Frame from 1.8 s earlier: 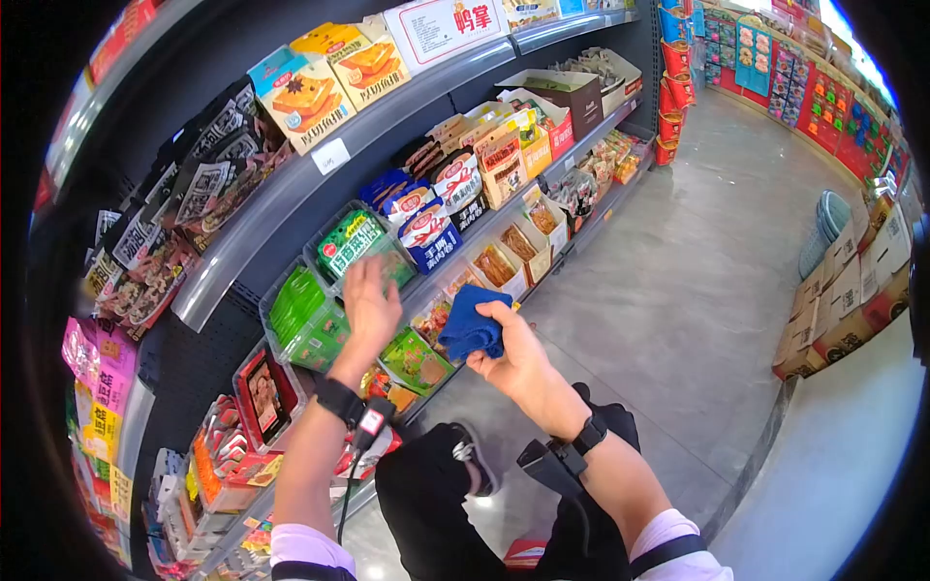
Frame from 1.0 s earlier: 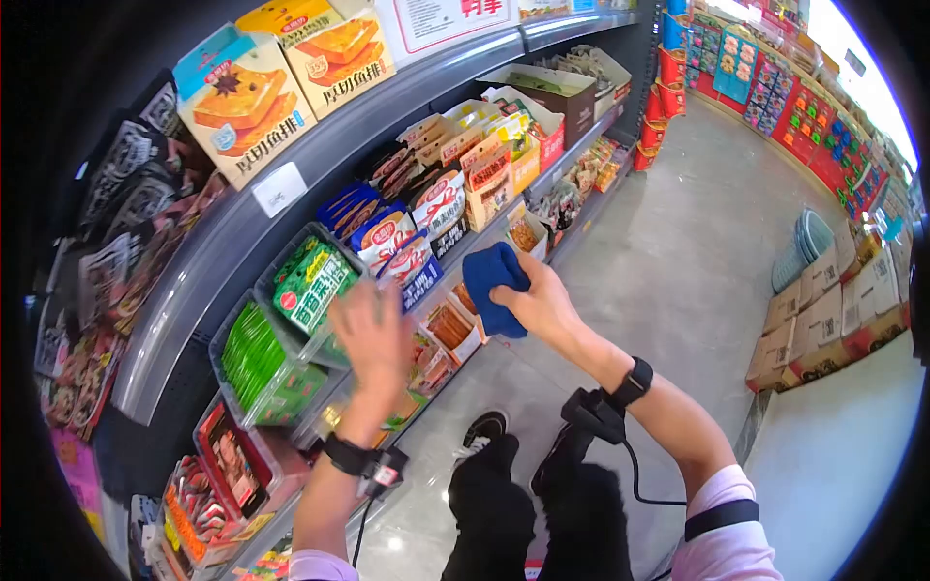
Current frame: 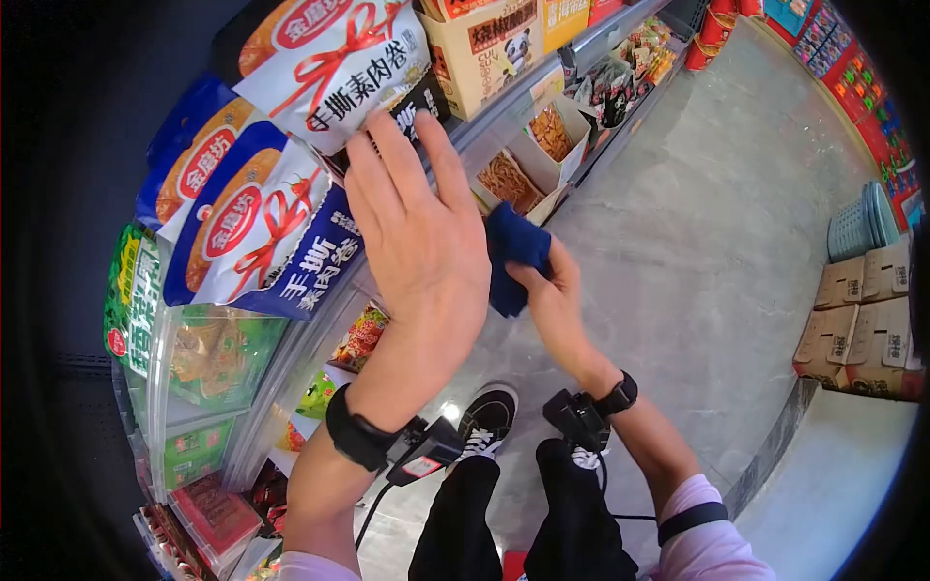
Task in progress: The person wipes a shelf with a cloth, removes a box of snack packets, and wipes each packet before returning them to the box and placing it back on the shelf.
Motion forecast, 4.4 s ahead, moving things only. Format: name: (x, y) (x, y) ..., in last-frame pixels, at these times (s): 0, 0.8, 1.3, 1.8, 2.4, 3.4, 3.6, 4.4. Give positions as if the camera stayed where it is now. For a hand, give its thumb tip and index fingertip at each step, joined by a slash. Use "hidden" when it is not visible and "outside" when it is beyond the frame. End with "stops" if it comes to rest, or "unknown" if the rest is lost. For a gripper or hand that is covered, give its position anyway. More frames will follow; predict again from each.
blue cloth: (513, 257) (543, 245) (304, 390) (270, 470) (555, 91) (474, 303) (472, 307) (490, 286)
white and yellow cardboard snack box: (511, 184) (511, 184) (511, 184) (511, 184) (511, 184) (511, 184) (511, 184) (463, 240)
large bunch of yellow-edged snack packets: (507, 180) (507, 180) (507, 180) (507, 180) (507, 180) (507, 180) (507, 180) (454, 239)
left hand: (438, 183)/(418, 120) (493, 179)/(470, 142) (433, 421)/(430, 387) (464, 436)/(463, 421) (453, 442)/(450, 428) (447, 355)/(443, 310) (453, 353)/(443, 311) (458, 362)/(440, 316)
right hand: (516, 267)/(516, 232) (544, 249)/(548, 214) (345, 401)/(311, 380) (287, 503)/(277, 483) (558, 79)/(564, 76) (463, 309)/(482, 290) (464, 308)/(476, 276) (505, 298)/(506, 274)

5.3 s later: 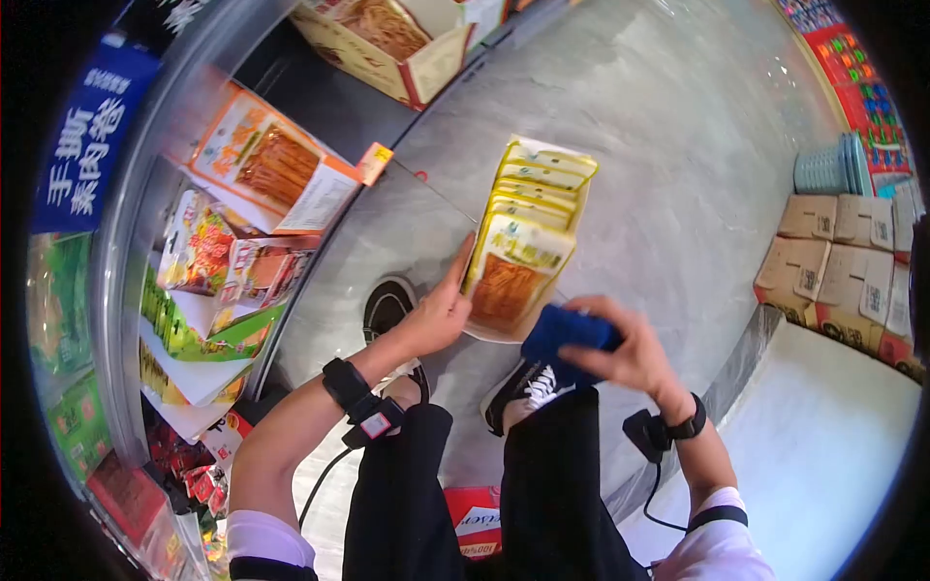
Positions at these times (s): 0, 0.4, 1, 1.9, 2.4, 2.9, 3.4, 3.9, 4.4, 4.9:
blue cloth: (570, 343) (585, 283) stops
white and yellow cardboard snack box: (523, 244) (495, 211) (495, 211) (495, 211) (532, 283) (525, 301) (529, 310) (531, 314) (523, 325) (505, 202)
large bunch of yellow-edged snack packets: (514, 264) (520, 275) (520, 275) (506, 265) (561, 247) (506, 197) (520, 207) (544, 223) (550, 250) (580, 238)
small bunch of yellow-edged snack packets: (543, 171) (487, 151) (487, 151) (487, 151) (524, 163) hidden hidden hidden (502, 163) (504, 150)
left hand: (464, 297)/(468, 235) (487, 286)/(522, 228) (483, 266)/(496, 248) (483, 300)/(489, 223) (535, 308)/(532, 201) (500, 255)/(503, 243) (511, 273)/(513, 256) (474, 230)/(476, 220) (490, 260)/(499, 255) (478, 237)/(465, 193)
right hand: (568, 353)/(567, 306) (579, 298)/(590, 272) (546, 197)/(542, 171) (531, 290)/(522, 278) (590, 248)/(587, 209) (526, 257)/(529, 198) (521, 258)/(525, 222) (534, 257)/(534, 237) (538, 285)/(536, 252) (572, 271)/(573, 244)

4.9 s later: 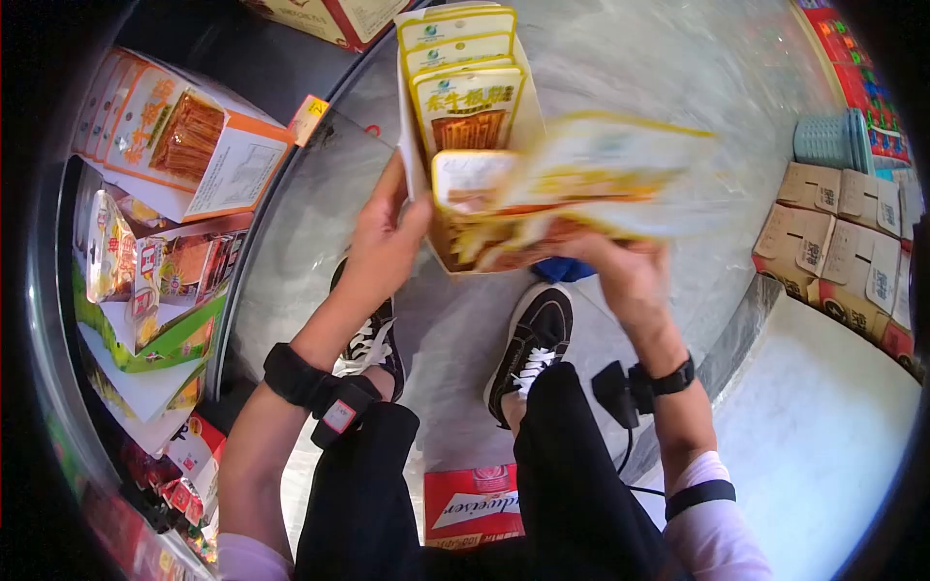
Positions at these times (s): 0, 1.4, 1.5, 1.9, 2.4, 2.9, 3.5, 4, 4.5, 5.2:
white and yellow cardboard snack box: (468, 153) (478, 184) (478, 184) (478, 184) (478, 184) (478, 184) (478, 184) (489, 238) (427, 147) (444, 131)
large bunch of yellow-edged snack packets: (567, 196) (612, 228) (612, 228) (612, 212) (637, 240) (651, 236) stops
small bunch of yellow-edged snack packets: (465, 87) (489, 115) (489, 115) (489, 115) (489, 115) (489, 115) (471, 168) (669, 212) (650, 317) (462, 384)
bunch of three yellow-edged snack packets: hidden (478, 190) (478, 190) (478, 190) (478, 190) (478, 190) (484, 190) (489, 191) (423, 166) (445, 163)
left hand: (431, 198)/(416, 144) (591, 314)/(542, 219) (545, 305)/(520, 219) (527, 281)/(524, 177) (512, 308)/(512, 215) (456, 285)/(492, 239) (455, 220)/(453, 166) (429, 191)/(442, 162) (387, 192)/(385, 153) (396, 150)/(413, 130)
right hand: (556, 242)/(557, 203) (688, 193)/(657, 174) (679, 191)/(649, 175) (605, 261)/(606, 179) (647, 258)/(643, 234) (562, 140)/(598, 80) (499, 217)/(483, 174) (790, 255)/(790, 216) (670, 286)/(672, 280) (545, 242)/(582, 174)

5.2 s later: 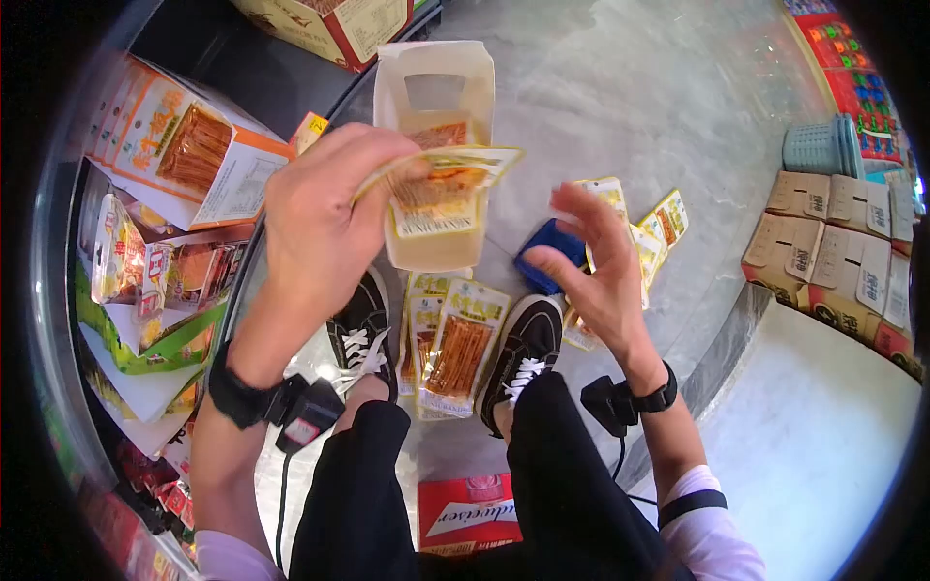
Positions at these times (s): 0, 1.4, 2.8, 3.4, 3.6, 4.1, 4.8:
blue cloth: (549, 254) hidden (491, 192) (503, 219) (480, 191) (609, 218) (500, 329)
bunch of three yellow-edged snack packets: (436, 182) (477, 187) (430, 148) (479, 176) (473, 307) (455, 194) (426, 173)
left hand: (391, 170)/(406, 151) (483, 293)/(500, 253) (460, 294)/(465, 245) (466, 355)/(484, 307) (448, 353)/(466, 322) (458, 285)/(461, 255) (416, 225)/(454, 215)
right hand: (530, 255)/(565, 190) (506, 287)/(507, 220) (456, 283)/(448, 223) (448, 315)/(430, 250) (454, 219)/(454, 167) (563, 384)/(550, 260) (529, 363)/(507, 344)

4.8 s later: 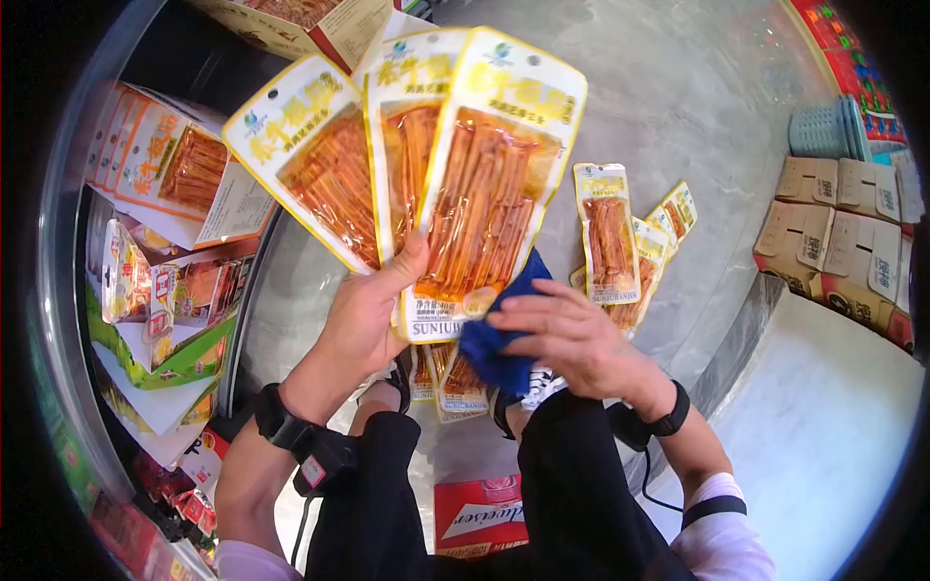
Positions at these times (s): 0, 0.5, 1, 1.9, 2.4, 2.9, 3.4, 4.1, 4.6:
blue cloth: (504, 334) hidden hidden (517, 255) stops
bunch of three yellow-edged snack packets: (421, 182) (450, 206) (462, 219) (500, 241) (484, 259) (480, 259) (489, 260) (484, 249) (484, 267)
left hand: (414, 235)/(453, 222) (429, 251)/(446, 246) (405, 226)/(469, 227) (440, 234)/(459, 227) (429, 238)/(465, 224) (416, 228)/(460, 219) (441, 257)/(470, 243) (448, 260)/(475, 258) (431, 250)/(467, 252)
right hand: (535, 367)/(511, 349) (557, 239)/(547, 210) (531, 261)/(523, 210) (610, 260)/(544, 225) (489, 291)/(502, 215) (499, 279)/(502, 209) (512, 266)/(507, 215) (491, 253)/(512, 223) (474, 292)/(486, 250)

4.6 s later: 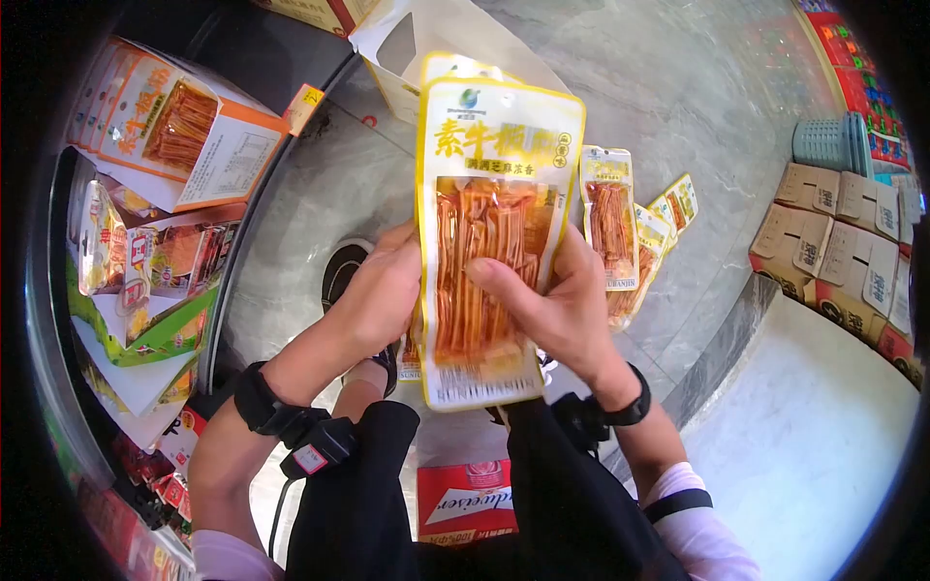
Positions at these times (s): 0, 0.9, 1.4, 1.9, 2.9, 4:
bunch of three yellow-edged snack packets: (491, 240) (457, 238) (447, 229) (465, 219) (549, 227) (553, 217)
left hand: (435, 218)/(471, 224) (465, 286)/(480, 239) (444, 259)/(458, 221) (452, 221)/(485, 213) (468, 274)/(473, 251) (483, 261)/(495, 233)
right hand: (482, 266)/(495, 221) (532, 216)/(528, 218) (647, 205)/(614, 201) (486, 250)/(520, 257) (612, 201)/(575, 179) (607, 201)/(572, 173)

